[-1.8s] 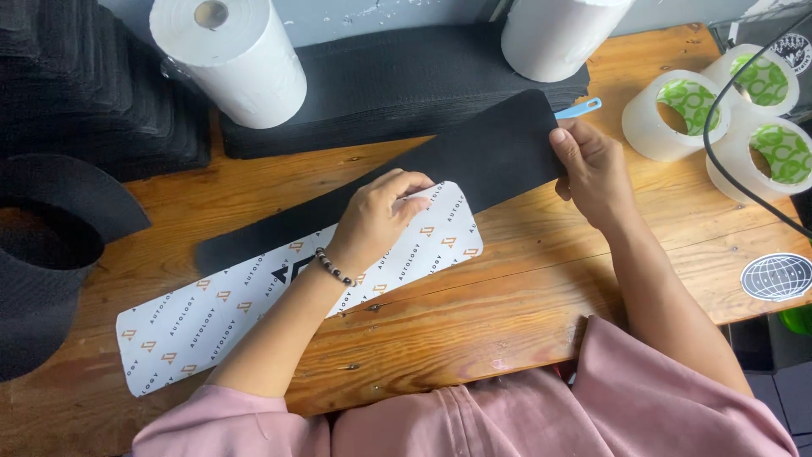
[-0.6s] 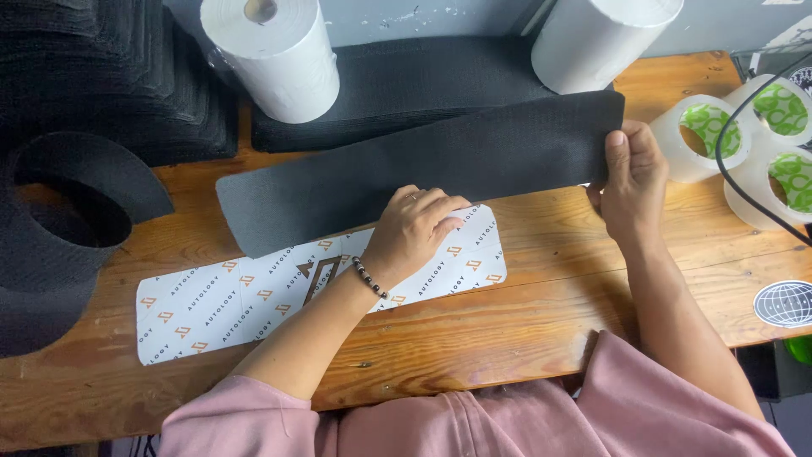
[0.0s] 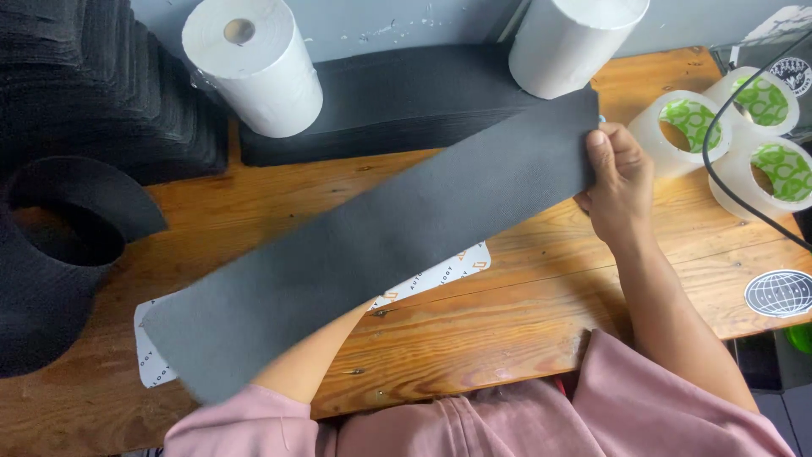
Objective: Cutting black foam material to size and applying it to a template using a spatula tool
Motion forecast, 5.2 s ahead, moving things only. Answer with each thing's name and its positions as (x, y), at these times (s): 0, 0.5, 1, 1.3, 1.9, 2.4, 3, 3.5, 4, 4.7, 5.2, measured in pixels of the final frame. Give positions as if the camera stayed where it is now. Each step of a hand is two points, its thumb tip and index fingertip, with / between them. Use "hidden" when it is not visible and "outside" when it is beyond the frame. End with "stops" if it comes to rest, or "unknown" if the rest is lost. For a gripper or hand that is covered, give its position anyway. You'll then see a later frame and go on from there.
black foam strip: (381, 239) (437, 320) (419, 317) (411, 304) (382, 291) (383, 294) (394, 314) (377, 318) (376, 317) (375, 309) (374, 310)
white printed template card: (317, 294) (318, 285) (319, 243) (348, 248) (333, 240) (332, 216) stops
black-handled scissors: (576, 178) (576, 178) (576, 178) (576, 178) (576, 178) (576, 178) (576, 178) (560, 188) (547, 184) (478, 202) (477, 196)
left hand: (447, 217)/(444, 206) (409, 190)/(411, 162) (440, 214)/(434, 167) (432, 162)/(427, 162) (379, 181)/(380, 182) (387, 172)/(389, 172) (389, 194)/(396, 194) (381, 202)/(386, 189) (376, 201)/(377, 185) (367, 199)/(373, 215) (366, 194)/(369, 190)
right hand: (596, 134)/(580, 139) (528, 150)/(523, 147) (493, 148)/(477, 118) (457, 160)/(459, 129) (436, 232)/(425, 193) (432, 211)/(431, 188) (448, 216)/(452, 210) (550, 193)/(567, 182) (558, 184)/(556, 178) (505, 228)/(516, 211) (502, 212)/(514, 198)

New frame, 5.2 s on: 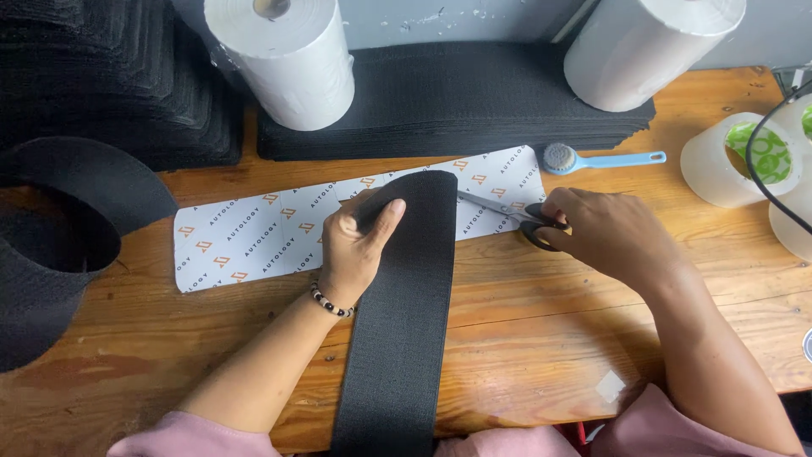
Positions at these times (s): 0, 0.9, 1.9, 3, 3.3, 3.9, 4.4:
black-handled scissors: (520, 215) (515, 190) (521, 173) (488, 220) stops
left hand: (399, 203)/(401, 199) (407, 207)/(407, 225) (407, 216)/(402, 241) (377, 206)/(370, 226) (371, 205)/(371, 220) stops
right hand: (542, 233)/(555, 218) (472, 237)/(481, 214) (475, 231)/(484, 216) (480, 263)/(499, 243) (486, 270)/(514, 246) (485, 265)/(513, 243) (488, 263)/(515, 241)

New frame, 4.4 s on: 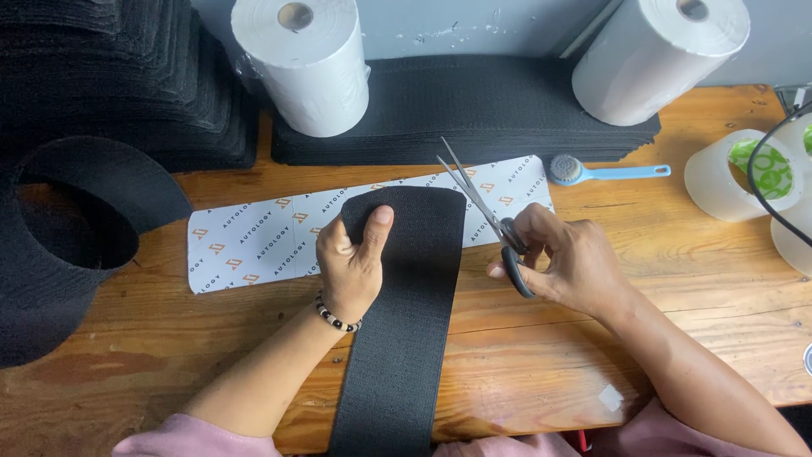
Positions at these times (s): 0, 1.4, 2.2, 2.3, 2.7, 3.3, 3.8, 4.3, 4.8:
black foam strip: (398, 343) (399, 342) (430, 334) (451, 303) (522, 259) (587, 183) (586, 155) (517, 203) (523, 222)
black-handled scissors: (494, 225) (538, 180) (556, 187) (623, 156) (762, 135) outside outside (807, 125) (517, 202)
left hand: (378, 212)/(377, 224) (388, 211)/(390, 224) (440, 244)/(427, 192) (452, 261)/(441, 190) (430, 370)/(453, 343) (408, 305)/(449, 259) (366, 194)/(366, 151) (367, 192)/(362, 144) (371, 188)/(336, 137)
right hand: (495, 270)/(522, 249) (532, 232)/(570, 219) (510, 228)/(538, 192) (548, 188)/(593, 169) (675, 140)/(741, 106) (779, 113)/(794, 98) (736, 151)/(790, 100) (712, 166)/(757, 129) (540, 214)/(550, 172)

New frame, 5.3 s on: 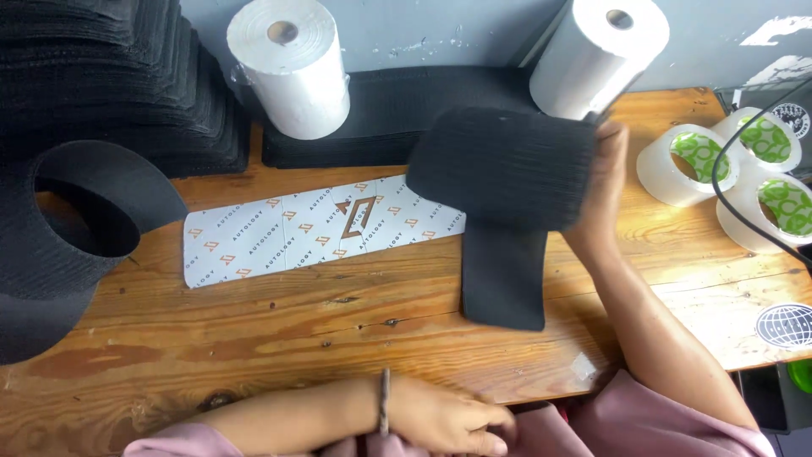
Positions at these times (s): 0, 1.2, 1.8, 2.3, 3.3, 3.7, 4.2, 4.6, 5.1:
black foam strip: (510, 203) (432, 298) (428, 299) (424, 298) (309, 222) (366, 209) (377, 217) (405, 249) (566, 121)
black-handled scissors: (604, 112) (441, 219) (493, 178) (503, 168) (586, 189) (577, 193) (583, 199) stops
left hand: (510, 445)/(507, 438) (359, 167)/(304, 110) (405, 229)/(408, 221) (405, 215)/(405, 206) (190, 134)/(184, 107) (288, 148)/(269, 121) (306, 156)/(297, 126) (339, 173)/(334, 154) (444, 303)/(443, 240)
right hand: (560, 153)/(598, 147) (434, 255)/(453, 225) (469, 213)/(485, 188) (479, 213)/(495, 193) (604, 208)/(622, 183) (597, 207)/(609, 188) (619, 215)/(618, 215) (437, 259)/(434, 236) (628, 91)/(650, 58)

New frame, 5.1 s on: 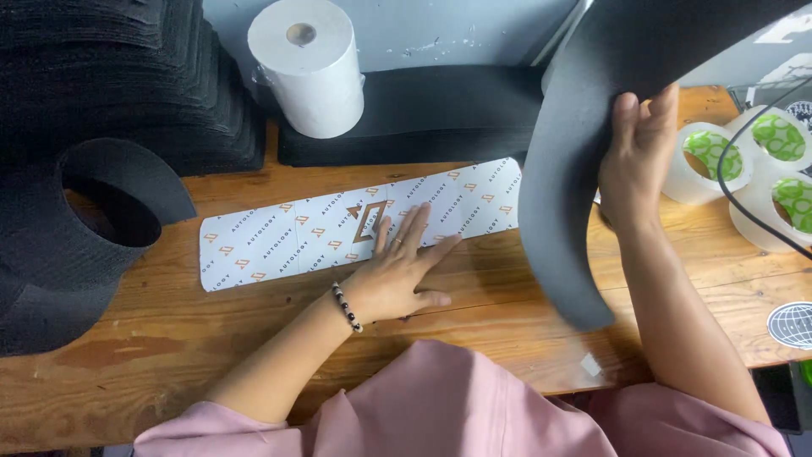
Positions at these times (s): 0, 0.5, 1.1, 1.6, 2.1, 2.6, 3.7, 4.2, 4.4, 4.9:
black foam strip: (577, 121) (490, 224) (430, 242) (398, 218) (401, 235) (388, 241) (353, 244) (324, 250) (329, 248) (334, 246)
white printed template card: (368, 225) (398, 240) (436, 241) (410, 203) (411, 214) (404, 219) (360, 239) (335, 238) stops
left hand: (455, 299)/(453, 237) (488, 316)/(503, 297) (382, 257)/(380, 189) (316, 214)/(335, 218) (368, 278)/(378, 212) (367, 284)/(363, 198) (375, 283)/(374, 206) (408, 272)/(417, 214) (412, 277)/(424, 220) (415, 277)/(432, 226)
right hand: (640, 90)/(663, 57) (477, 160)/(484, 135) (416, 217)/(407, 193) (497, 231)/(451, 211) (460, 278)/(445, 228) (451, 277)/(432, 219) (500, 267)/(474, 210) (507, 260)/(471, 198) (508, 256)/(475, 189) (514, 269)/(474, 183)

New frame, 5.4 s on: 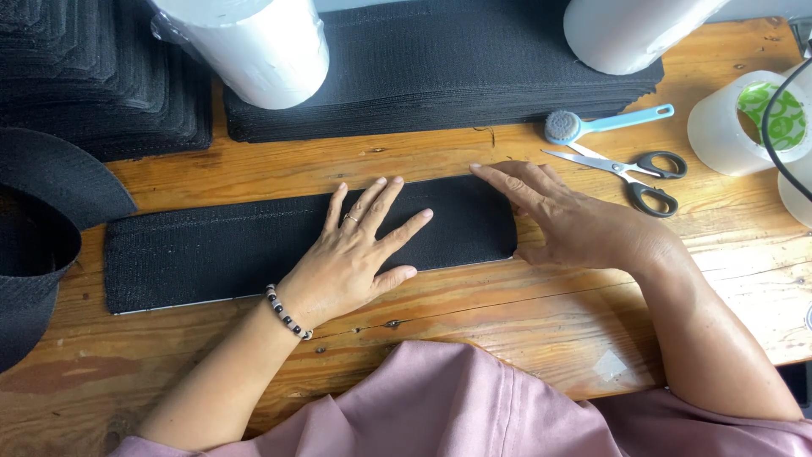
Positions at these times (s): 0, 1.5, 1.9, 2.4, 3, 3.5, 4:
light blue brush: (608, 122) (566, 137) (510, 178) (576, 145) (526, 199) (525, 171) (564, 150)
left hand: (412, 273)/(429, 214) (415, 265)/(422, 207) (415, 267)/(425, 208) (415, 266)/(426, 207) (418, 265)/(424, 208) (411, 267)/(415, 203) (410, 265)/(415, 202)
right hand: (525, 255)/(475, 167) (594, 138)/(585, 129) (530, 194)/(526, 187) (605, 114)/(588, 136) (536, 181)/(518, 194) (536, 154)/(520, 164) (580, 130)/(560, 149)

